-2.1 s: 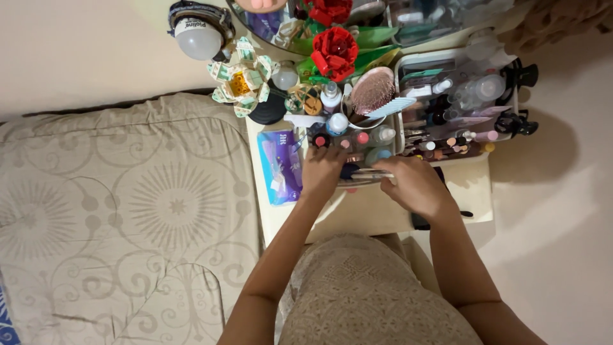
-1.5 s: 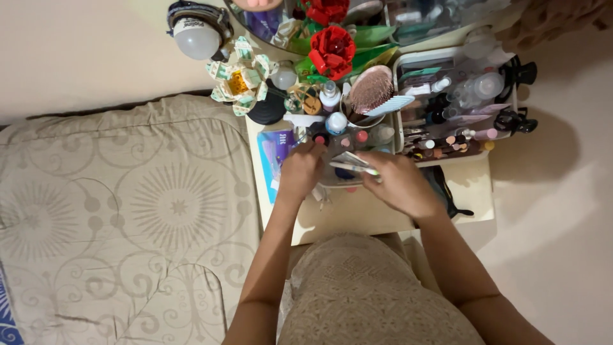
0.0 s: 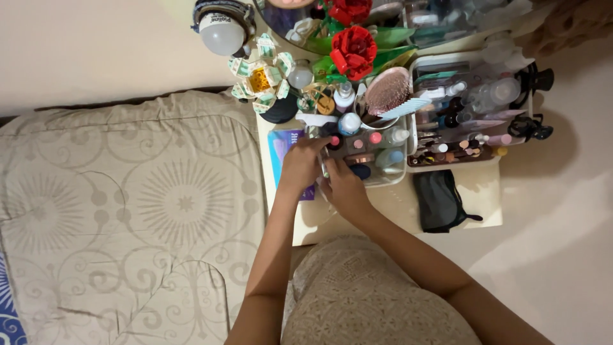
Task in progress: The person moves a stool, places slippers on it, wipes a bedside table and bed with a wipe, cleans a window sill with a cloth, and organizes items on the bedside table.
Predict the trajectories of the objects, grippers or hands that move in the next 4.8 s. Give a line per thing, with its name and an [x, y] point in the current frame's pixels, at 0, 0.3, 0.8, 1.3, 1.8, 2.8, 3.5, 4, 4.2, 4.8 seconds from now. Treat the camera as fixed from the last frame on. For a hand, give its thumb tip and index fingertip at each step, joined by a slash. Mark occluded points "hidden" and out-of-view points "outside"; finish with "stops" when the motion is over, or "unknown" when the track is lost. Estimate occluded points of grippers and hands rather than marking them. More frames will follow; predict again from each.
left hand: [315, 157]/[331, 141] [321, 157]/[327, 142] [329, 160]/[333, 156] [376, 176]/[378, 171] [386, 176]/[390, 168] [359, 172]/[362, 162] [362, 188]/[367, 182] [362, 201]/[365, 193] [359, 199]/[362, 189] [345, 198]/[329, 190]
right hand: [323, 180]/[324, 159] [328, 178]/[328, 167] [332, 178]/[332, 173] [401, 167]/[390, 157] [395, 164]/[395, 152] [395, 169]/[398, 159] [389, 169]/[387, 164] [386, 171]/[389, 164] [377, 191]/[381, 191] [358, 195]/[353, 193]

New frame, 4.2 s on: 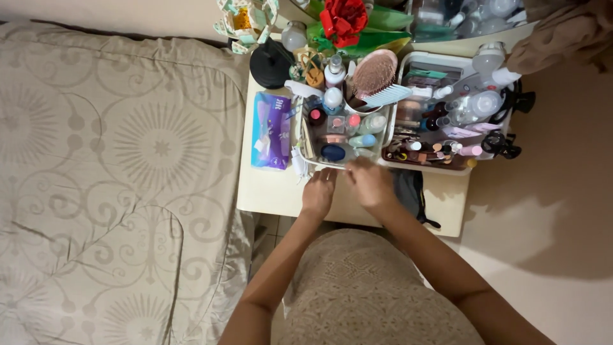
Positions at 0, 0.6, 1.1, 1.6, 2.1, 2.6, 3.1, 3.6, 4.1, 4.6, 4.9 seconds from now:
dark grey cloth with loop: [408, 196] [408, 196] [408, 196] [408, 196] [408, 196] [406, 198] [362, 194] [432, 199] [449, 203] [465, 188] [442, 201]
left hand: [328, 180]/[333, 171] [314, 176]/[300, 163] [312, 173]/[288, 154] [303, 179]/[290, 158] [298, 180]/[293, 165] [335, 193]/[338, 185] [349, 193]/[347, 176] [351, 195]/[351, 175] [365, 199]/[366, 177] [388, 190]/[388, 168] [387, 190]/[387, 169]
right hand: [346, 176]/[350, 177] [328, 176]/[323, 174] [332, 176]/[331, 178] [317, 178]/[315, 174] [314, 178]/[307, 169] [363, 187]/[361, 176] [350, 195]/[350, 179] [422, 191]/[441, 175] [440, 198]/[457, 182] [463, 174]/[484, 163] [436, 192]/[454, 179]

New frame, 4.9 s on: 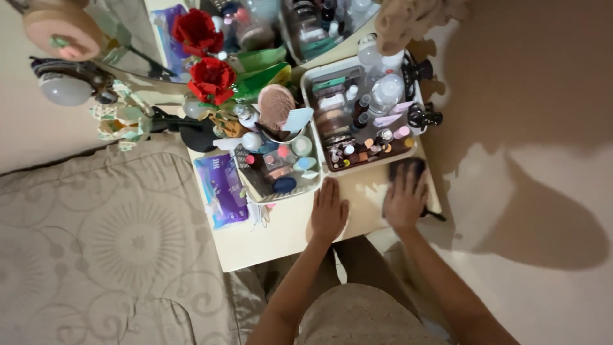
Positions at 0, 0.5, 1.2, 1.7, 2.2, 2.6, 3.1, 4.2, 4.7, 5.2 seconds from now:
dark grey cloth with loop: [405, 188] [376, 197] [340, 207] [284, 242] [239, 262] [224, 267] [277, 252] [411, 185] [376, 195] [364, 192]
left hand: [346, 200]/[337, 181] [315, 218]/[306, 200] [286, 252]/[276, 235] [263, 271]/[252, 257] [233, 290]/[217, 280] [225, 301]/[210, 290] [270, 280]/[259, 264] [348, 224]/[342, 206] [351, 223]/[343, 204] [345, 234]/[339, 219]
right hand: [391, 184]/[399, 165] [360, 199]/[359, 180] [322, 216]/[321, 197] [268, 262]/[255, 248] [223, 285]/[207, 277] [212, 292]/[193, 289] [260, 277]/[248, 266] [401, 188]/[407, 168] [367, 208]/[366, 187] [348, 206]/[351, 182]

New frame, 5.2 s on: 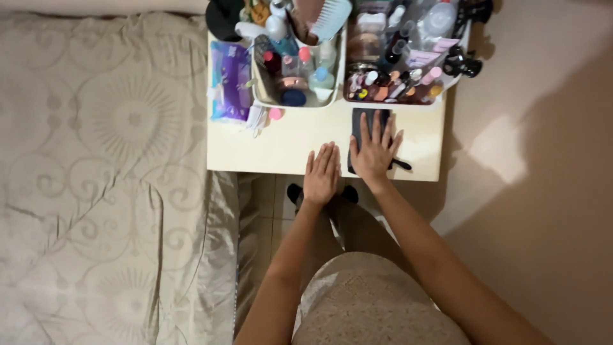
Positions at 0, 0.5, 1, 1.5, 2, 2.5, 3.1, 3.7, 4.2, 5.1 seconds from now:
cream wooden drawer: hidden hidden hidden hidden [321, 184] [316, 205] [315, 226] [313, 233] stops
left hand: [339, 166]/[338, 147] [318, 196]/[320, 179] [311, 199]/[314, 179] [309, 200]/[314, 179] [312, 207]/[313, 186] [295, 214]/[300, 206] [299, 250]/[295, 242] [296, 264]/[293, 257] [299, 272]/[296, 266] [296, 272]/[293, 269]
right hand: [352, 138]/[363, 114] [350, 138]/[360, 118] [316, 202]/[309, 185] [323, 198]/[322, 176] [316, 209]/[317, 183] [309, 218]/[309, 209] [302, 253]/[305, 246] [305, 264]/[306, 257] [305, 277]/[306, 269] [302, 271]/[308, 268]

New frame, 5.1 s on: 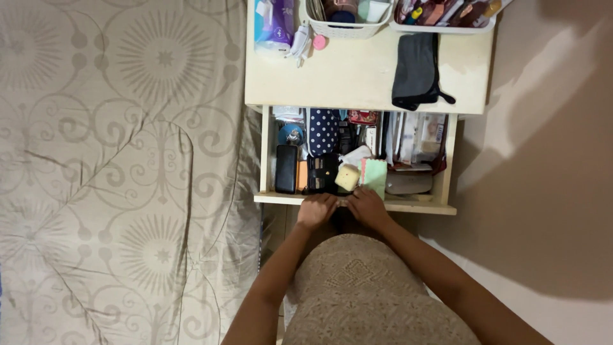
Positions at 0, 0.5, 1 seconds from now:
left hand: [339, 201]/[334, 200] [305, 184]/[283, 157] [299, 177]/[282, 152]
right hand: [344, 202]/[349, 200] [314, 180]/[321, 183] [295, 175]/[295, 171]

